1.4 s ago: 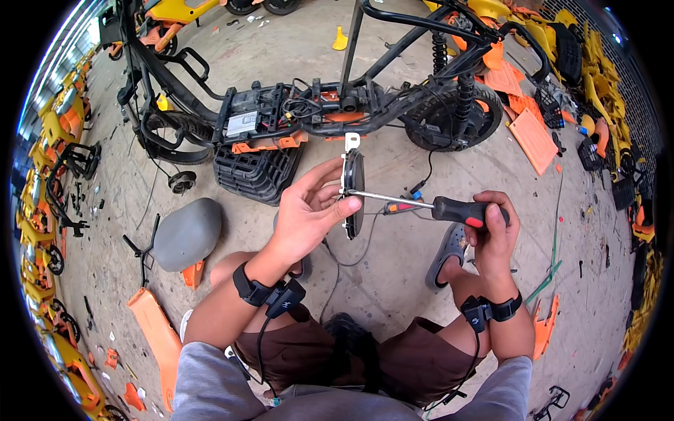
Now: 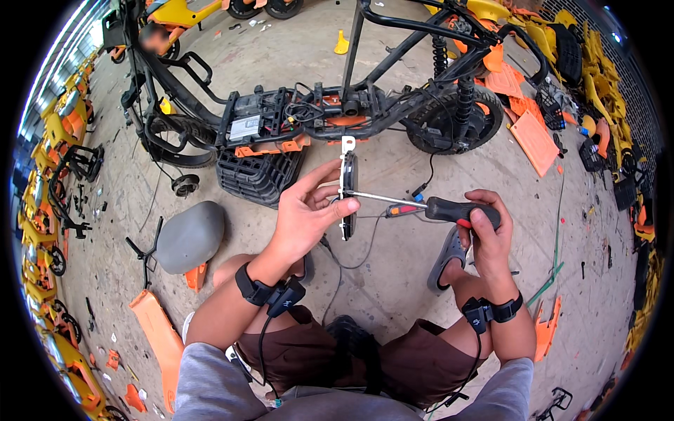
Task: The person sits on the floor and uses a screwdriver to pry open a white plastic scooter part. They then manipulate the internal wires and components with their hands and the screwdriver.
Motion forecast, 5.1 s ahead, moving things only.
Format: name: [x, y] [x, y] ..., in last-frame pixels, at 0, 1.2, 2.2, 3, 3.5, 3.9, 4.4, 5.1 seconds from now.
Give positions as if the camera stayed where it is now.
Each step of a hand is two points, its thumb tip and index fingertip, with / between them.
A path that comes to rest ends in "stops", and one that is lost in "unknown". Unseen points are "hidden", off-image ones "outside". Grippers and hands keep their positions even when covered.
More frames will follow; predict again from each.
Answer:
black and white oval scooter display unit with cable: [349, 189] [351, 200] [353, 205] [361, 220] [355, 223] [338, 210] [349, 199] [334, 199]
screwdriver with black and red handle: [435, 208] [433, 202] [436, 203] [441, 199] [442, 202] [421, 197] [425, 201] [416, 191]
left hand: [357, 204]/[340, 160] [344, 182]/[344, 162] [347, 183]/[354, 170] [356, 176]/[365, 193] [356, 175]/[369, 198] [338, 171]/[353, 188] [343, 174]/[347, 172] [322, 170]/[326, 170]
right hand: [475, 207]/[467, 195] [479, 190]/[463, 196] [481, 191]/[467, 194] [484, 188]/[472, 193] [481, 196]/[473, 196] [453, 203]/[454, 190] [474, 191]/[454, 203] [458, 179]/[446, 193]

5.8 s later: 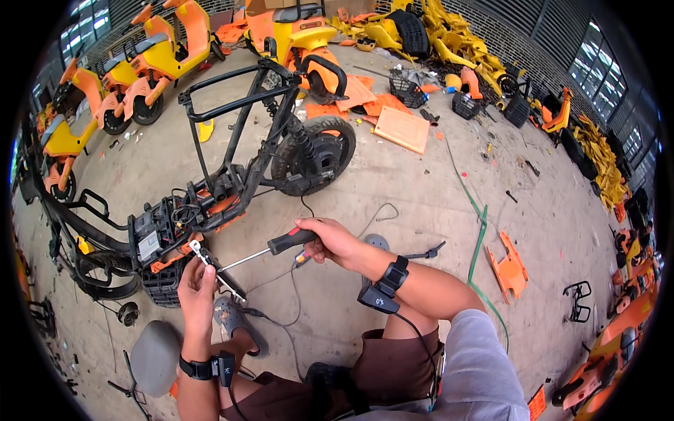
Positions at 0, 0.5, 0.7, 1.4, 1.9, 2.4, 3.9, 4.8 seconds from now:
black and white oval scooter display unit with cable: [220, 273] [224, 271] [226, 270] [238, 253] [234, 263] [238, 259] [243, 269] [236, 266]
screwdriver with black and red handle: [275, 246] [281, 245] [282, 243] [308, 236] [298, 238] [304, 240] [301, 239] [300, 224]
left hand: [209, 267]/[203, 256] [217, 269]/[208, 254] [222, 264]/[213, 253] [245, 261]/[226, 239] [237, 260]/[222, 243] [244, 260]/[227, 244] [238, 258]/[232, 250] [226, 255]/[217, 245]
right hand: [298, 219]/[299, 236] [301, 222]/[301, 229] [305, 219]/[306, 227] [327, 208]/[326, 216] [323, 218]/[316, 212] [325, 213]/[320, 221] [321, 215]/[322, 217] [325, 203]/[321, 215]

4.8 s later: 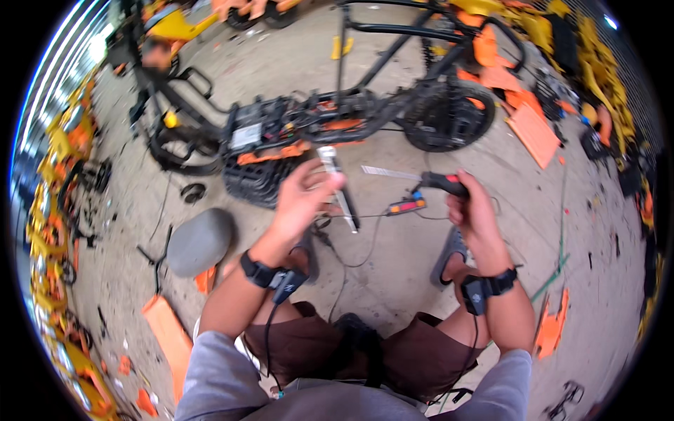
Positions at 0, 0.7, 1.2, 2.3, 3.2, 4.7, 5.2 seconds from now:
black and white oval scooter display unit with cable: [341, 192] [393, 177] [360, 150] [400, 186] [363, 203] [401, 191] [397, 167]
screwdriver with black and red handle: [427, 179] [459, 169] [446, 171] [488, 171] [419, 181] [433, 167] [460, 164]
left hand: [338, 176]/[328, 161] [367, 142]/[382, 157] [333, 129]/[350, 135] [379, 155]/[404, 168] [351, 168]/[367, 173] [402, 207]/[390, 213] [397, 190]/[395, 191]
right hand: [462, 171]/[451, 180] [467, 159]/[456, 162] [452, 158]/[437, 160] [473, 158]/[463, 158] [432, 185]/[410, 193] [433, 190]/[416, 195] [456, 183]/[435, 181]

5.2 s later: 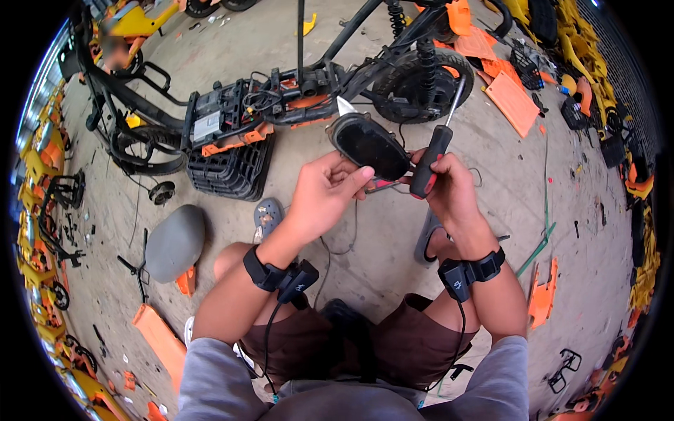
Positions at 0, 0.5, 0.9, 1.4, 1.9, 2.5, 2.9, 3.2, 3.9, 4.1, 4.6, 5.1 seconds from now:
black and white oval scooter display unit with cable: [369, 146] [358, 142] [363, 145] [360, 155] [348, 153] [357, 150] [366, 136] [364, 138] [353, 144] stops
screwdriver with black and red handle: [440, 139] [439, 145] [434, 148] [421, 154] [430, 150] [430, 152] [439, 148] [440, 149] [428, 155] [419, 164] [431, 155] [426, 163]
left hand: [370, 172]/[367, 173] [354, 163]/[358, 167] [359, 166]/[366, 166] [356, 166]/[361, 158] [362, 172]/[356, 145] [368, 184]/[360, 172] [370, 183]/[367, 171] [362, 179]/[366, 171] [343, 163]/[359, 168] [346, 169]/[359, 174] [343, 171]/[355, 172] [346, 175]/[358, 173]
right hand: [436, 159]/[412, 159] [432, 164]/[412, 152] [426, 147]/[405, 154] [413, 156]/[390, 166] [401, 164]/[393, 143] [403, 166]/[391, 153] [408, 158]/[403, 144] [402, 159]/[405, 142] [391, 167]/[398, 145] stops

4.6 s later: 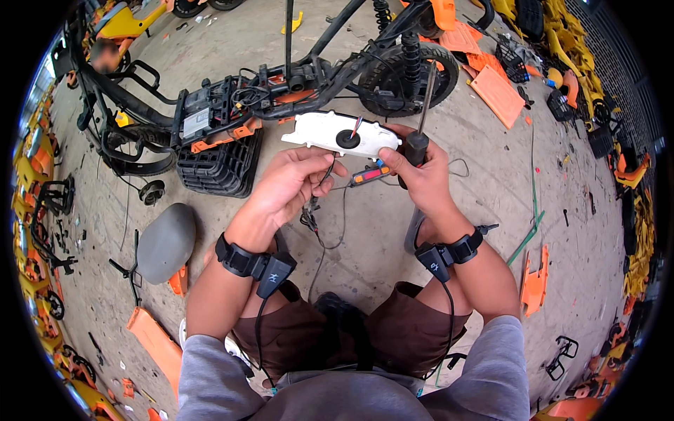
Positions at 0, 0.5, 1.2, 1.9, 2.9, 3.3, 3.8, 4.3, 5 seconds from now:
black and white oval scooter display unit with cable: [341, 135] [339, 136] [335, 149] [325, 149] [317, 145] [323, 147] [334, 152] [352, 157] [342, 156]
screwdriver with black and red handle: [417, 140] [412, 148] [400, 170] [390, 200] [392, 161] [393, 155] [392, 153] [392, 155] [384, 151]
left hand: [332, 157]/[343, 159] [335, 161]/[347, 159] [329, 161]/[340, 159] [325, 153]/[337, 142] [302, 153]/[312, 128] [306, 155]/[311, 126] [318, 148]/[315, 126] [323, 150]/[327, 135] [317, 152]/[323, 136]
right hand: [381, 153]/[385, 131] [377, 156]/[383, 134] [374, 171]/[378, 145] [371, 184]/[371, 157] [380, 169]/[389, 147] [383, 162]/[388, 148] [387, 157]/[381, 152] [391, 150]/[369, 155] [367, 169]/[361, 151]

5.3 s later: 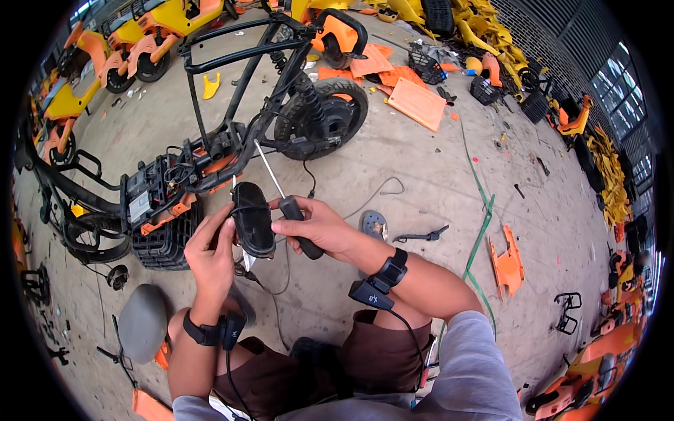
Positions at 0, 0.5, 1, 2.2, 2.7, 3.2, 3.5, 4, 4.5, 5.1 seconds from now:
black and white oval scooter display unit with cable: [253, 219] [255, 218] [257, 218] [277, 213] [259, 225] [257, 226] [260, 217] [260, 216] [275, 222] [273, 222]
screwdriver with black and red handle: [288, 204] [289, 201] [292, 203] [296, 209] [286, 231] [277, 225] [315, 200] [335, 168] [310, 211] [311, 207]
left hand: [229, 220]/[230, 205] [231, 218]/[231, 213] [233, 220]/[235, 214] [252, 212]/[252, 206] [237, 224]/[235, 214] [235, 228]/[234, 216] [236, 220]/[234, 207] [235, 223]/[233, 210] [259, 229]/[257, 216] [254, 233]/[252, 227]
right hand: [274, 226]/[270, 211] [276, 222]/[272, 209] [277, 222]/[272, 209] [289, 200]/[288, 211] [265, 211]/[261, 223] [263, 210]/[259, 228] [309, 180]/[303, 190] [336, 160]/[327, 163] [302, 200]/[296, 215] [289, 222]/[292, 208]

